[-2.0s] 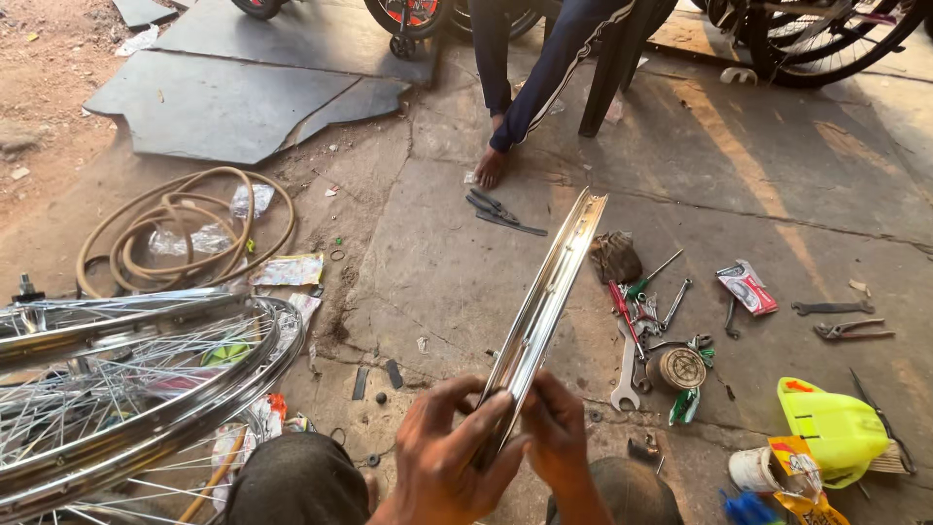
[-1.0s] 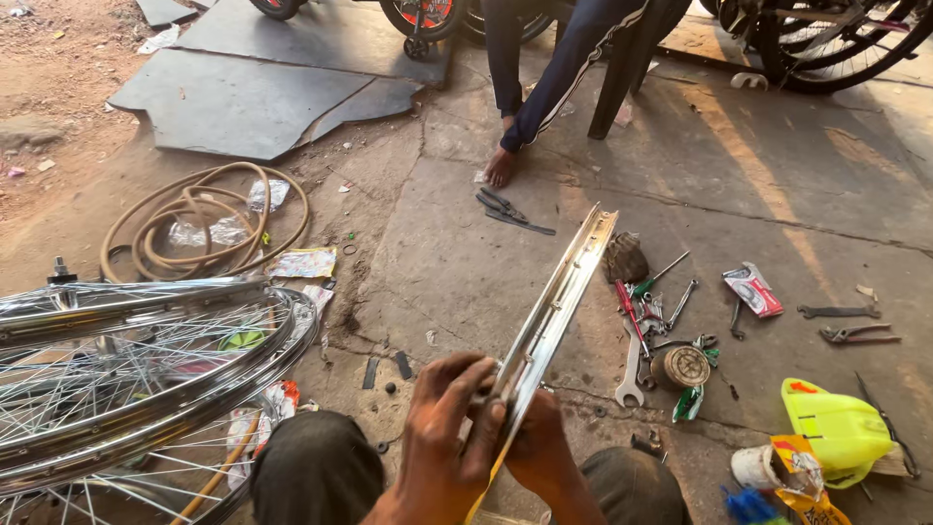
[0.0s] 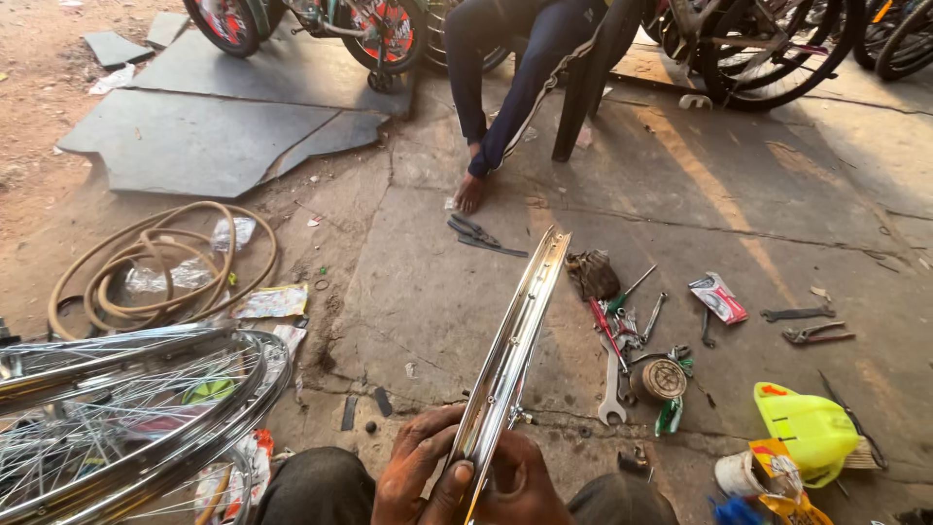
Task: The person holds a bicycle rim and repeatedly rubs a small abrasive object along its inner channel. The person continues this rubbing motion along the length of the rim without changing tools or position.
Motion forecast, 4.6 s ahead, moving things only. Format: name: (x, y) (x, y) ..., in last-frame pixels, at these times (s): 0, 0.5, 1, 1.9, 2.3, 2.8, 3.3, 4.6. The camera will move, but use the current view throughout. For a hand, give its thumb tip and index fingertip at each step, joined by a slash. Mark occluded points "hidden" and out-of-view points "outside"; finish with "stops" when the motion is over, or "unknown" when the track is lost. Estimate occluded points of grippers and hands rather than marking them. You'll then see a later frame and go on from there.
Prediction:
chrome spoked bicycle wheel rim: (507, 372) (513, 376) (504, 380) (503, 384) (506, 387) (500, 388) (500, 393) (500, 386)
left hand: (465, 456)/(471, 423) (471, 456)/(476, 420) (462, 454)/(467, 415) (467, 460)/(475, 418) (469, 454)/(474, 413) (463, 452)/(470, 410) (470, 450)/(479, 413) (477, 447)/(483, 404)
right hand: (472, 480)/(467, 434) (492, 485)/(491, 466) (483, 485)/(459, 451) (459, 455)/(470, 430) (477, 482)/(466, 447) (477, 484)/(476, 469) (457, 444)/(467, 429) (493, 473)/(473, 435)

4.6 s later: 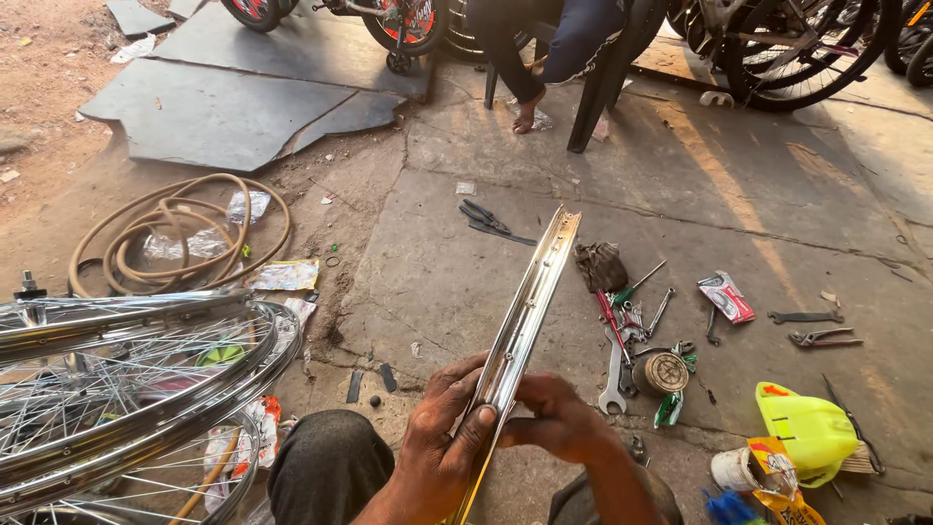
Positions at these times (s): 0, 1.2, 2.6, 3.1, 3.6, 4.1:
chrome spoked bicycle wheel rim: (513, 357) (511, 366) (508, 374) (513, 378) (515, 366) (517, 363)
left hand: (489, 410)/(497, 372) (484, 414)/(488, 387) (494, 388)/(503, 359) (506, 381)/(511, 353) stops
right hand: (501, 442)/(483, 404) (494, 426)/(499, 414) (522, 399)/(513, 380) (473, 405)/(471, 403) (473, 401)/(481, 388) (512, 403)/(511, 373)

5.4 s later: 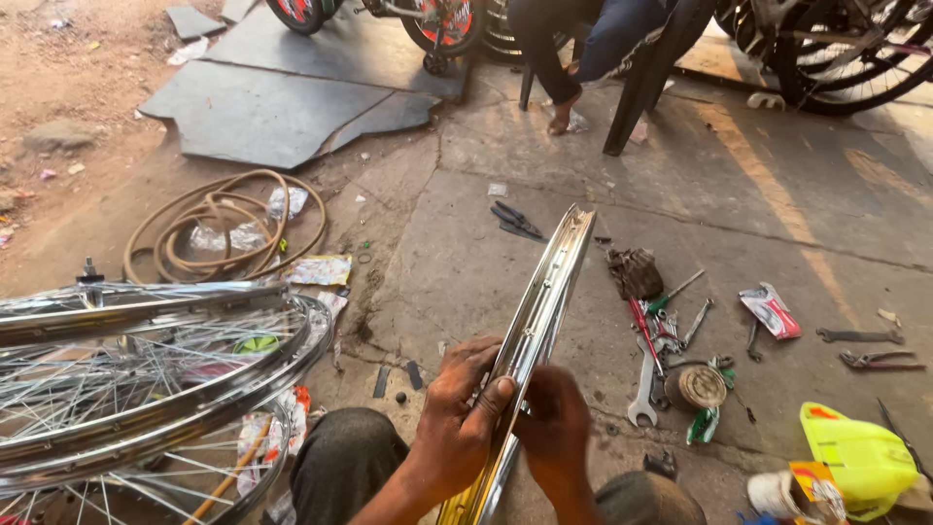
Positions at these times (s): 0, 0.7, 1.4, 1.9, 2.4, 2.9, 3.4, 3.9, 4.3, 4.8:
left hand: (506, 378)/(512, 348) (507, 379)/(514, 347) (502, 380)/(508, 346) (509, 386)/(513, 352) (499, 387)/(504, 352) (496, 386)/(504, 356) (496, 389)/(500, 354) (475, 363)/(495, 345) (477, 370)/(497, 348) (469, 369)/(482, 349)
right hand: (509, 405)/(523, 381) (477, 395)/(477, 384) (505, 412)/(503, 376) (481, 393)/(492, 383) (490, 393)/(501, 369) (508, 413)/(502, 383) (510, 408)/(489, 389) (484, 394)/(493, 375) (501, 387)/(511, 359) (510, 411)/(495, 391)

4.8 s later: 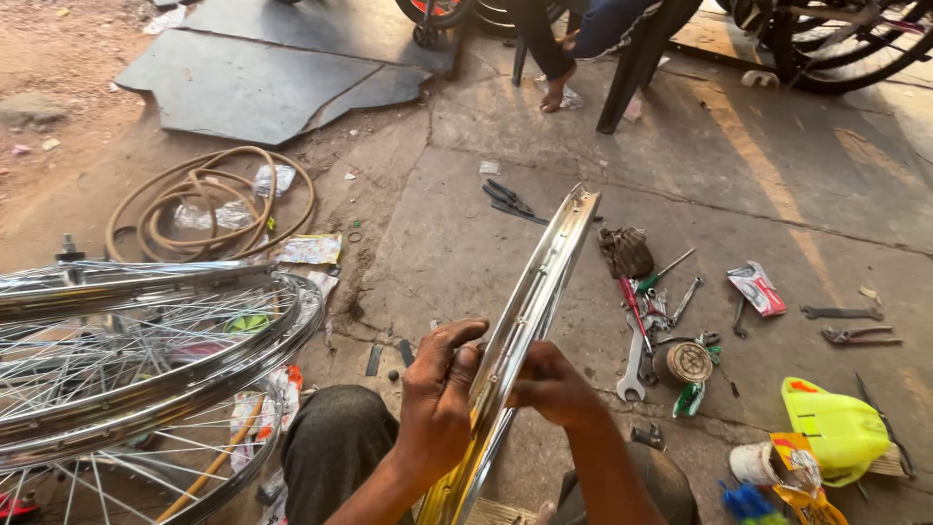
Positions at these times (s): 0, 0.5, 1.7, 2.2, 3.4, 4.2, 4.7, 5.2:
left hand: (465, 352)/(478, 333) (492, 368)/(502, 346) (473, 344)/(496, 334) (472, 340)/(493, 332) (487, 362)/(493, 334) (491, 359)/(494, 337) (493, 369)/(497, 343) (496, 372)/(500, 348)
right hand: (505, 394)/(491, 374) (493, 410)/(497, 386) (497, 366)/(514, 351) (509, 365)/(511, 365) (505, 403)/(506, 388) (489, 378)/(491, 371) (503, 393)/(516, 361) (498, 410)/(511, 388)

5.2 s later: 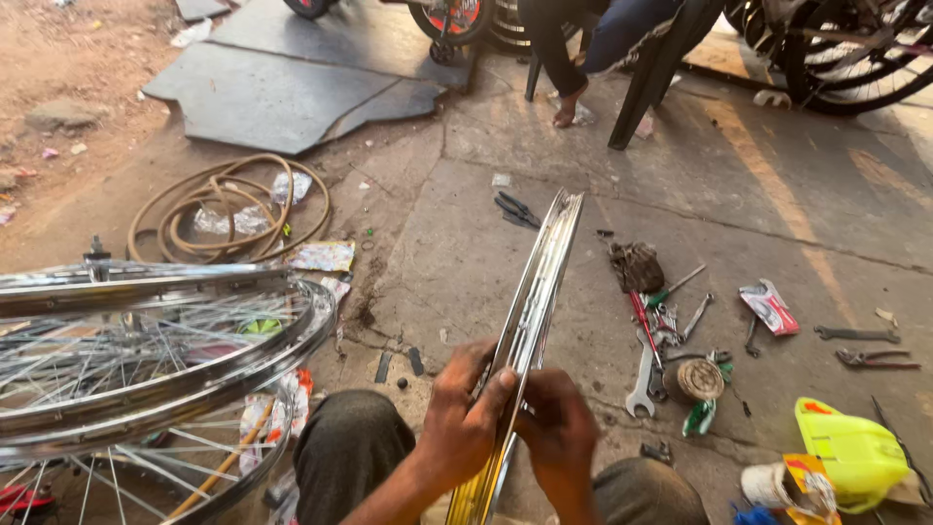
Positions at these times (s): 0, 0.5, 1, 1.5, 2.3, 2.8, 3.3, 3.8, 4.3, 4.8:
left hand: (504, 372)/(508, 349) (527, 384)/(528, 355) (525, 384)/(529, 360) (519, 377)/(520, 351) (519, 374)/(520, 348) (515, 375)/(516, 349) (517, 379)/(519, 357) (511, 390)/(513, 362) (512, 400)/(517, 365) (509, 389)/(520, 366)
right hand: (505, 411)/(518, 389) (515, 426)/(526, 400) (518, 427)/(523, 407) (514, 426)/(518, 408) (492, 405)/(489, 388) (488, 394)/(488, 391) (501, 390)/(509, 385) (507, 430)/(513, 408) (539, 432)/(527, 377) (513, 421)/(515, 404)

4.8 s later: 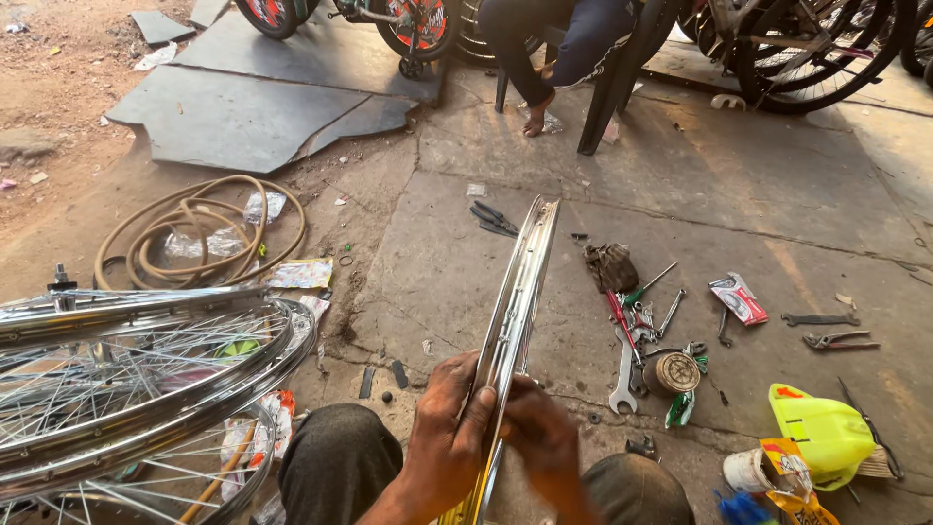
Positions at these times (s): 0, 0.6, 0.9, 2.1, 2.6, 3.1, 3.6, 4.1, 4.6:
left hand: (490, 391)/(500, 368) (486, 392)/(491, 360) (486, 401)/(492, 359) (495, 394)/(499, 357) (488, 388)/(498, 355) (490, 388)/(499, 360) (490, 390)/(497, 359) (492, 383)/(498, 357) (468, 371)/(485, 348)
right hand: (497, 423)/(498, 407) (493, 418)/(480, 393) (498, 378)/(515, 381) (512, 409)/(500, 379) (486, 420)/(493, 391) (485, 386)/(494, 376) (495, 427)/(481, 402) (488, 384)/(501, 379) (527, 387)/(510, 364)

